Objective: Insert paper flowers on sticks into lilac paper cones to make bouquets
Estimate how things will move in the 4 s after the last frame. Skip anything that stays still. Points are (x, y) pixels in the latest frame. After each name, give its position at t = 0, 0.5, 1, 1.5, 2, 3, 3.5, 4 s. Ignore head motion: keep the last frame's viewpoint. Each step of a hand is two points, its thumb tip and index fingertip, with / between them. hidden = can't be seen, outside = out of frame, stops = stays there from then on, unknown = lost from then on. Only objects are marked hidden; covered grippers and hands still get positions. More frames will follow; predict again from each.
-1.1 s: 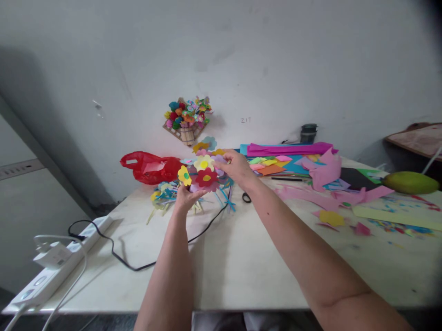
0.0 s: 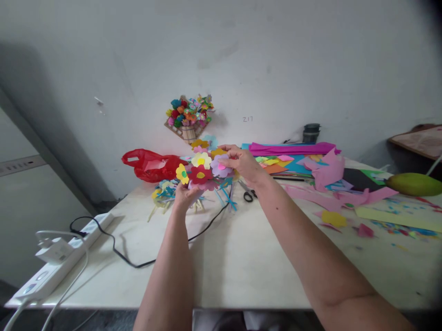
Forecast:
paper flower bouquet in lilac cone: (200, 169) (198, 169) (188, 163) (188, 163) (190, 161) hidden hidden hidden
left hand: (202, 186)/(199, 179) (200, 184)/(197, 179) (196, 177)/(192, 174) stops
right hand: (217, 160)/(223, 165) (214, 178)/(219, 179) (206, 179)/(207, 177) (201, 176)/(202, 179) (202, 177)/(202, 182) (220, 160)/(219, 163) (207, 183)/(204, 176) (203, 185)/(201, 178)

